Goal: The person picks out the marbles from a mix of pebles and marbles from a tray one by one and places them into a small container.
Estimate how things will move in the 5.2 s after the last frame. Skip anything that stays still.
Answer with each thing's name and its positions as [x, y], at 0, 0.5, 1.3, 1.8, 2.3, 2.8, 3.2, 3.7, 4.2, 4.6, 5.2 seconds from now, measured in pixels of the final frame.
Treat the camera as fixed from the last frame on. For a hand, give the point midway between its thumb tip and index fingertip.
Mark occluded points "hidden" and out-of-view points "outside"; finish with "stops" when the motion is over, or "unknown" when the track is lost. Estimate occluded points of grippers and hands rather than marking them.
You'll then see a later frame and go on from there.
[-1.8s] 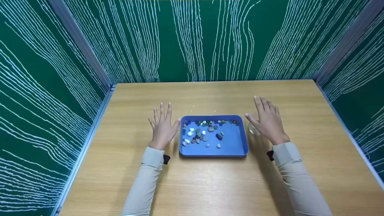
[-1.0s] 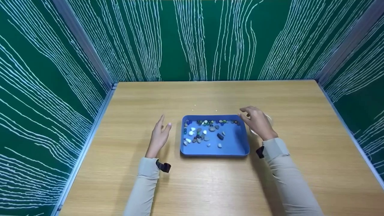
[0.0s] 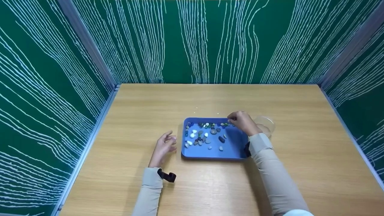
left hand: [181, 134] [186, 138] [190, 141] stops
right hand: [236, 118] [234, 120] [231, 123] [231, 125] [231, 126] [232, 126] [232, 126] [233, 127] [233, 126] [233, 125] [235, 121]

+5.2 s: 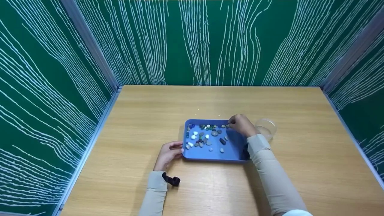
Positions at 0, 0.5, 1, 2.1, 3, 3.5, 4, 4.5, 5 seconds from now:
dark glass marble: [229, 124] [232, 123] [238, 122] [254, 120] [260, 122] [262, 122] [263, 129] [264, 135] [264, 135]
right hand: [236, 123] [239, 122] [244, 119] [260, 118] [267, 121] [268, 121] unknown

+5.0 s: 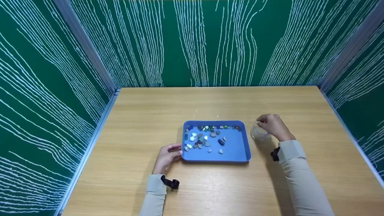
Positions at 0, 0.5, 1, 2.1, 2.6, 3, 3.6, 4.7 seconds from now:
right hand: [265, 121] [262, 121] [255, 120] [238, 122] [234, 123] [234, 124] [232, 127] [233, 129]

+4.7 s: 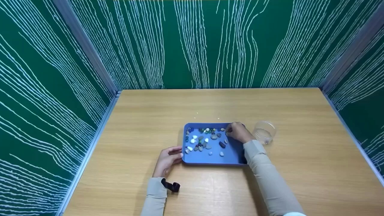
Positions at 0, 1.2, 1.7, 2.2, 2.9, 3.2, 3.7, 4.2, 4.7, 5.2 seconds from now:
yellow-green glass marble: [227, 133] [231, 130] [233, 128] [239, 126] [247, 125] [251, 125] [257, 125] [260, 126] [261, 126] hidden
right hand: [234, 132] [238, 127] [241, 124] [247, 124] [256, 124] [259, 124] [264, 124] [267, 125] stops

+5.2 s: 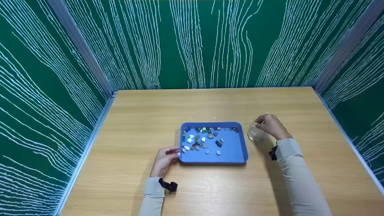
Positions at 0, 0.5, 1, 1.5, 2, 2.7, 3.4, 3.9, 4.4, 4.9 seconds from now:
right hand: [263, 123] [263, 122] [262, 122] [258, 120] [250, 120] [243, 124] [242, 127] [243, 129] [243, 129] [245, 131]

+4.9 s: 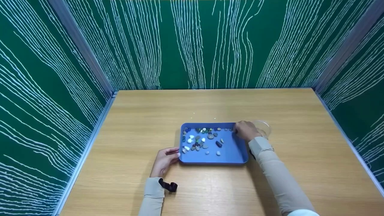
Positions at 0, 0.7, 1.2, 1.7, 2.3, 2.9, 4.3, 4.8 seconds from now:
dark olive glass marble: [235, 131] [235, 130] [235, 128] [238, 126] [242, 124] [248, 123] [255, 125] [256, 125]
right hand: [245, 132] [244, 129] [244, 126] [247, 125] [249, 122] [255, 122] [263, 124] [264, 124]

